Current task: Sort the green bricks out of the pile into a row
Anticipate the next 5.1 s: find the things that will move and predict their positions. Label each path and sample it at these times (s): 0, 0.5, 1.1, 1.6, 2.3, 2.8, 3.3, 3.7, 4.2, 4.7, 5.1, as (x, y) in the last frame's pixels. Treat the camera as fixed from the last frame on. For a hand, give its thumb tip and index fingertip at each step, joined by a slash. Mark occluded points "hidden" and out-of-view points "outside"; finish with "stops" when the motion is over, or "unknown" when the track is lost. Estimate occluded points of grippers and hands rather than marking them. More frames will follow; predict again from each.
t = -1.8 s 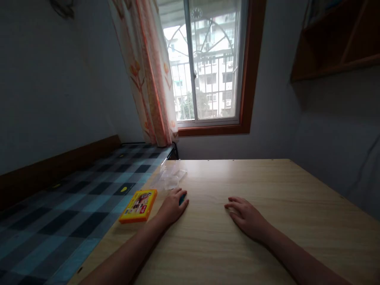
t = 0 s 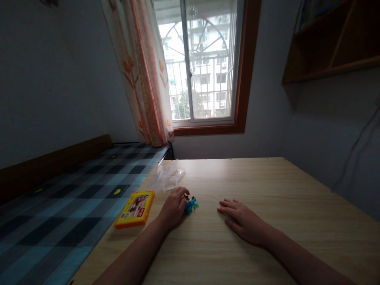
pile of small multicolored bricks: (190, 205) (188, 206) (199, 208) (213, 221) (236, 261) (237, 267) (233, 260) (224, 254) stops
left hand: (184, 199)/(189, 199) (183, 193)/(187, 192) (203, 213)/(206, 205) (218, 226)/(224, 222) (242, 271)/(247, 265) (243, 276)/(247, 273) (246, 273)/(248, 264) (214, 207)/(217, 207) (217, 234)/(218, 229) (217, 241)/(218, 241) (210, 215)/(211, 217)
right hand: (228, 222)/(217, 211) (228, 221)/(218, 211) (230, 211)/(222, 205) (230, 207)/(225, 203) (231, 205)/(227, 203) (231, 205)/(227, 202) (230, 208)/(224, 202) (230, 206)/(223, 200) (236, 218)/(228, 223) (236, 215)/(228, 220) (234, 216)/(227, 220)

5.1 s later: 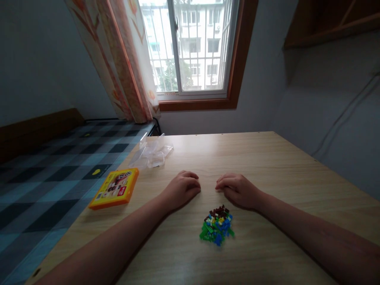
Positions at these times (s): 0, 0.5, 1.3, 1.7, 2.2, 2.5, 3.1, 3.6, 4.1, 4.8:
long green brick: hidden hidden (205, 217) (214, 189) (209, 182) (197, 177) (195, 178) (193, 178) (190, 169) (187, 158)
left hand: (199, 190)/(200, 191) (197, 184)/(197, 186) (197, 186)/(198, 188) (203, 194)/(204, 195) (203, 189)/(210, 183) (194, 181)/(199, 181) (192, 178)/(194, 181) (188, 177)/(194, 178) (193, 176)/(192, 166) (187, 163)/(188, 156)
right hand: (223, 188)/(216, 192) (212, 234)/(207, 231) (210, 215)/(210, 216) (218, 186)/(218, 190) (217, 180)/(211, 176) (209, 241)/(203, 239) (202, 241)/(199, 243) (217, 183)/(215, 185) (217, 182)/(214, 184) (199, 158)/(196, 158)

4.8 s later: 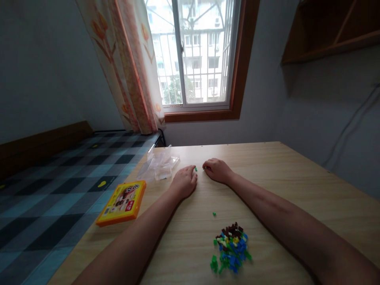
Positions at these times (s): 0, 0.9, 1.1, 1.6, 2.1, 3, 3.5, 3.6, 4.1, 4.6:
right hand: (207, 169)/(204, 169) (209, 171)/(207, 171) (207, 170)/(206, 170) (206, 172)/(200, 171) (206, 171)/(203, 171) (209, 171)/(202, 172) (204, 171)/(198, 167) (204, 171)/(198, 168) (203, 171)/(199, 164) (203, 172)/(198, 165)

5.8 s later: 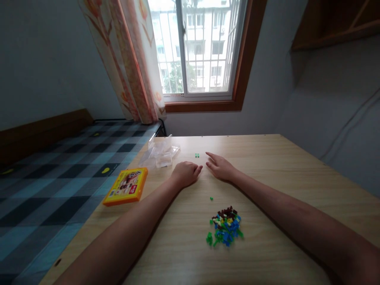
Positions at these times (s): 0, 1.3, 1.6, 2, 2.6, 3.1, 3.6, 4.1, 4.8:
left hand: (201, 167)/(195, 175) (205, 241)/(194, 230) (203, 240)/(194, 230) (205, 243)/(195, 230) (192, 228)/(191, 222) (198, 197)/(200, 199) (201, 193)/(202, 184) (205, 173)/(204, 167) (194, 160)/(197, 159)
right hand: (207, 163)/(205, 153) (245, 226)/(217, 180) (242, 240)/(214, 188) (243, 240)/(214, 187) (248, 216)/(219, 179) (224, 188)/(223, 189) (220, 182)/(220, 184) (217, 173)/(212, 164) (207, 162)/(204, 163)

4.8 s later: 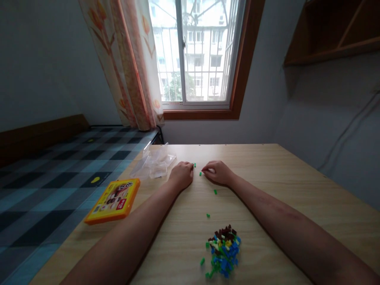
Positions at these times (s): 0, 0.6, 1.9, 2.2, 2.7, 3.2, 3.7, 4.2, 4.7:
short green brick: (201, 174) hidden (197, 165) stops
short green brick: (215, 192) (215, 192) (215, 192) (215, 192) (215, 192) (215, 192) (210, 181) (206, 170) (201, 166)
left hand: (191, 170)/(194, 169) (191, 169)/(193, 167) (190, 170)/(192, 167) (190, 170)/(192, 167) (190, 170)/(191, 168) (190, 170)/(192, 166) (189, 169)/(191, 160) stops
right hand: (205, 172)/(202, 173) (202, 173)/(199, 175) (201, 170)/(195, 167) (201, 170)/(195, 166) (201, 170)/(195, 167) (206, 181)/(200, 166) (208, 181)/(203, 161) (210, 169)/(207, 170) (207, 168)/(200, 165)

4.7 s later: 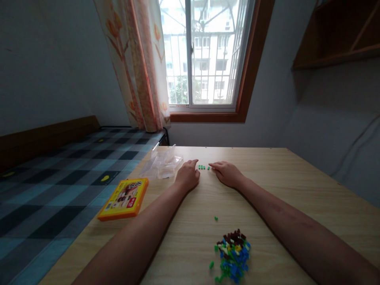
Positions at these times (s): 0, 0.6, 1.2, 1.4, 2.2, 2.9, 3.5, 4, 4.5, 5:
left hand: (196, 170)/(198, 161) (196, 171)/(199, 163) (196, 172)/(199, 163) (196, 172)/(199, 163) (196, 170)/(198, 161) (213, 211)/(211, 189) (217, 254)/(228, 252) (218, 256)/(229, 255) (217, 245)/(226, 245) (217, 250)/(226, 250)
right hand: (214, 170)/(207, 166) (212, 170)/(206, 170) (211, 170)/(205, 170) (211, 170)/(205, 168) (214, 168)/(209, 161) (230, 202)/(225, 186) (245, 267)/(235, 260) (239, 257)/(231, 252) (235, 254)/(228, 254) (236, 242)/(231, 245)

